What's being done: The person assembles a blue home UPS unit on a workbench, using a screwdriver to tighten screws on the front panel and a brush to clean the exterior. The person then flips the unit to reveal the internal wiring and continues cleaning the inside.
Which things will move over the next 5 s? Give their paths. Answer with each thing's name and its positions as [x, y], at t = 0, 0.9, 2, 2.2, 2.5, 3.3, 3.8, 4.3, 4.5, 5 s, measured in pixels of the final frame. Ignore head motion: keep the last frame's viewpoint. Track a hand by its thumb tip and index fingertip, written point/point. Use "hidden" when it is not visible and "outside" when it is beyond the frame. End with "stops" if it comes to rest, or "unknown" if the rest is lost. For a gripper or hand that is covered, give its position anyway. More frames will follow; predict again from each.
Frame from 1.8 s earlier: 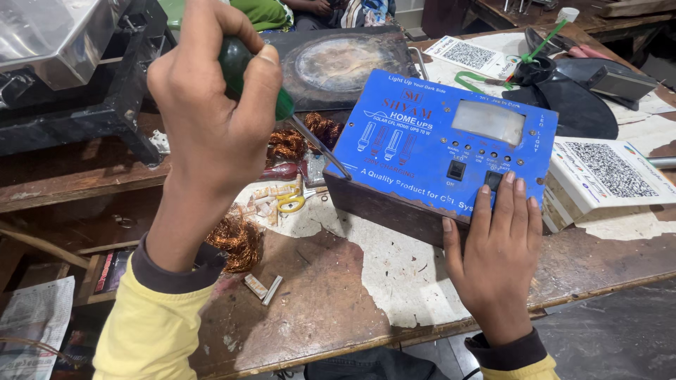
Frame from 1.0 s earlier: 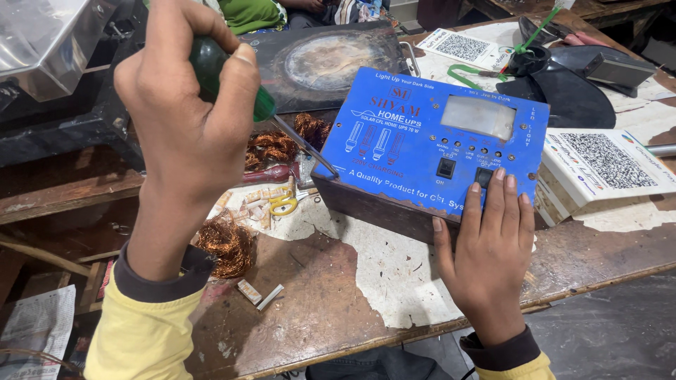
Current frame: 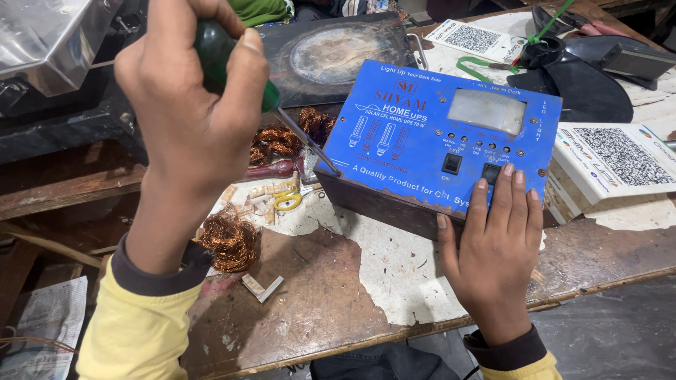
green-handled screwdriver: [270, 101] [270, 89] [292, 86] [345, 44] [341, 34] [316, 60] [330, 45] [379, 32] [353, 38] [319, 59]
blue home UPS unit: [438, 146] [438, 146] [438, 146] [438, 146] [438, 146] [440, 154] [447, 157] stops
left hand: [233, 48]/[228, 40] [256, 26]/[248, 11] outside/[303, 66] [404, 10]/[385, 63] [405, 0]/[400, 38] [368, 3]/[377, 40] [386, 4]/[379, 31] [437, 33]/[423, 55] [412, 38]/[397, 58] [368, 7]/[379, 42]
right hand: [444, 216]/[485, 184] [442, 217]/[484, 183] [443, 217]/[483, 184] [430, 222]/[484, 185] [433, 223]/[483, 182] [483, 155]/[551, 103] [511, 137]/[533, 102] [518, 143]/[542, 107] [518, 143]/[537, 113] [521, 142]/[538, 115]

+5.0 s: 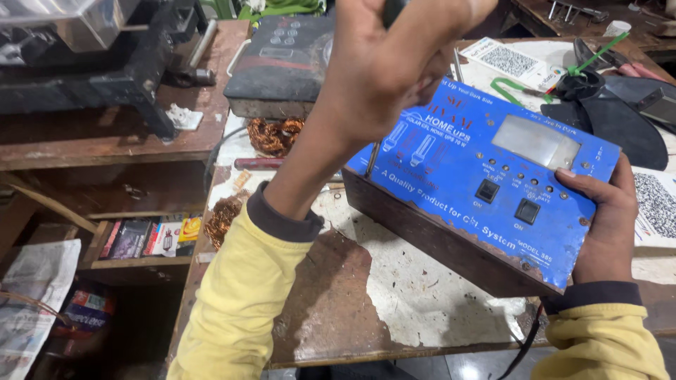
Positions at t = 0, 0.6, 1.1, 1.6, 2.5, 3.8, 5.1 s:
green-handled screwdriver: [389, 53] [388, 56] [368, 150] [373, 148] [365, 157] [305, 57] [224, 187]
blue home UPS unit: [478, 179] [479, 179] [476, 176] [474, 175] [474, 177] [466, 183] [458, 198]
left hand: [460, 2]/[460, 44] [457, 6]/[469, 34] outside/[452, 35] [446, 39]/[483, 34] [470, 19]/[499, 18] [376, 31]/outside [208, 182]/[178, 168]
right hand: [565, 175]/[588, 149] [564, 178]/[590, 148] [565, 173]/[591, 143] [565, 173]/[584, 145] [567, 177]/[557, 170] [569, 176]/[547, 183] [522, 174]/[548, 148]

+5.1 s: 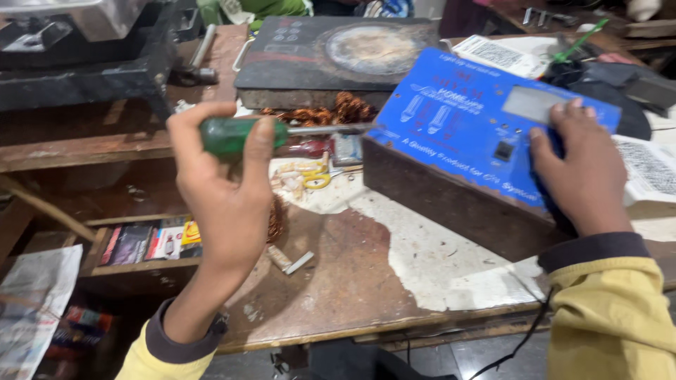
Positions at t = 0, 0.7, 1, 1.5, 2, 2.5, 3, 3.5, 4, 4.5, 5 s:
green-handled screwdriver: [277, 133] [322, 224] [342, 231] [355, 252] [355, 252] [355, 252] [355, 252] [357, 226] outside [675, 18] [665, 34]
left hand: [266, 123]/[235, 114] [334, 239]/[309, 234] [362, 260]/[355, 248] [413, 238]/[408, 214] [486, 132]/[509, 116] [487, 135]/[513, 115] [373, 257]/[406, 242] [333, 261]/[363, 255] [457, 59]/outside outside [640, 31]/outside
right hand: [534, 136]/[555, 111] [543, 142]/[556, 125] [548, 154]/[553, 126] [528, 168]/[579, 126] [526, 164]/[576, 129] [525, 166]/[570, 134] [526, 166]/[574, 144] [527, 165]/[578, 133] [524, 165]/[567, 131] [536, 168]/[589, 121] [531, 167]/[565, 130]

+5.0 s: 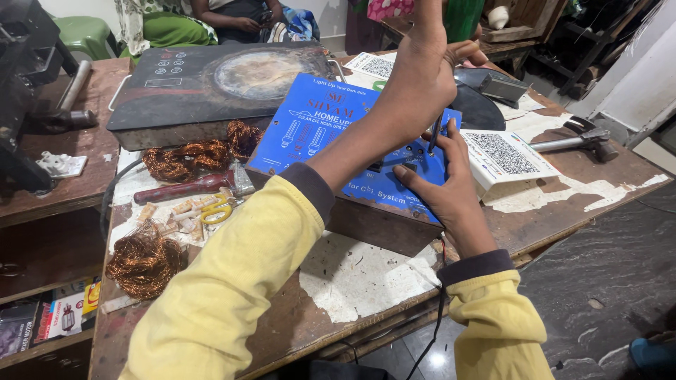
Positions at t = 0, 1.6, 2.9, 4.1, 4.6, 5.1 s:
green-handled screwdriver: [452, 58] [452, 93] [439, 133] [437, 144] hidden hidden
left hand: [445, 54]/outside outside/[505, 11] [541, 0]/[511, 24] outside/[538, 12] unknown
right hand: [399, 173]/[421, 137] [399, 171]/[422, 149] [399, 168]/[418, 143] [399, 169]/[435, 132] [404, 164]/[451, 135] [405, 168]/[451, 137]

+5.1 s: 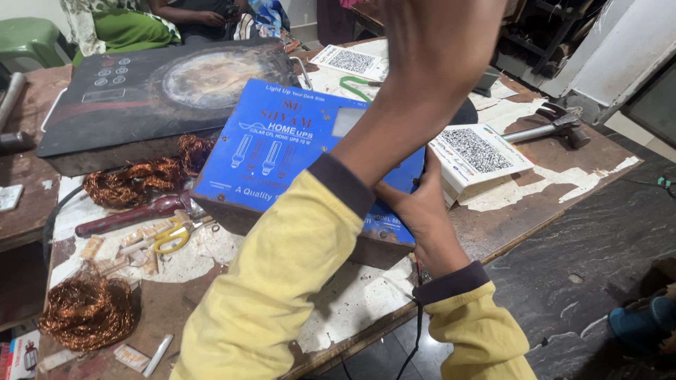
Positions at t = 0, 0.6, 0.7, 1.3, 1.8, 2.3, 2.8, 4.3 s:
green-handled screwdriver: hidden hidden hidden hidden hidden [572, 25] [309, 236] [212, 261]
left hand: outside/[465, 11] outside outside outside outside [634, 35]/[615, 32] [398, 321]/[392, 321] [204, 228]/[233, 204]
right hand: [369, 182]/[418, 142] [368, 180]/[401, 147] [368, 180]/[399, 147] [373, 178]/[399, 150] [373, 172]/[395, 145] [375, 177]/[393, 151] [366, 180]/[377, 148] [375, 167]/[379, 151]

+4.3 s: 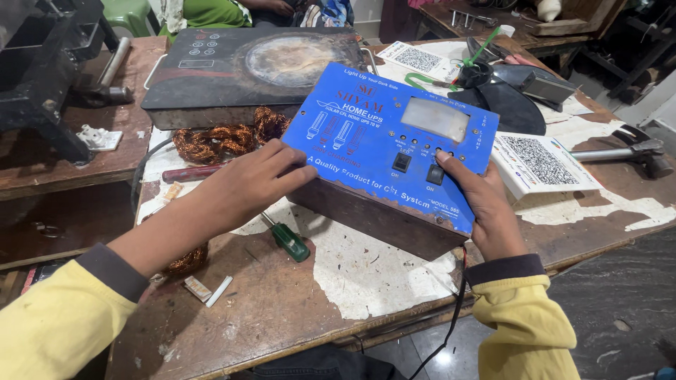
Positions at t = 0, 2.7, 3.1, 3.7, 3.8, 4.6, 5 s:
blue home UPS unit: [389, 156] [346, 226] [350, 167] [385, 152] [385, 151] [383, 156] [379, 158]
left hand: [281, 185]/[310, 167] [323, 160]/[323, 140] [299, 170]/[307, 143] [275, 173]/[299, 143] [276, 172]/[298, 142] [281, 184]/[299, 143] [279, 180]/[292, 136]

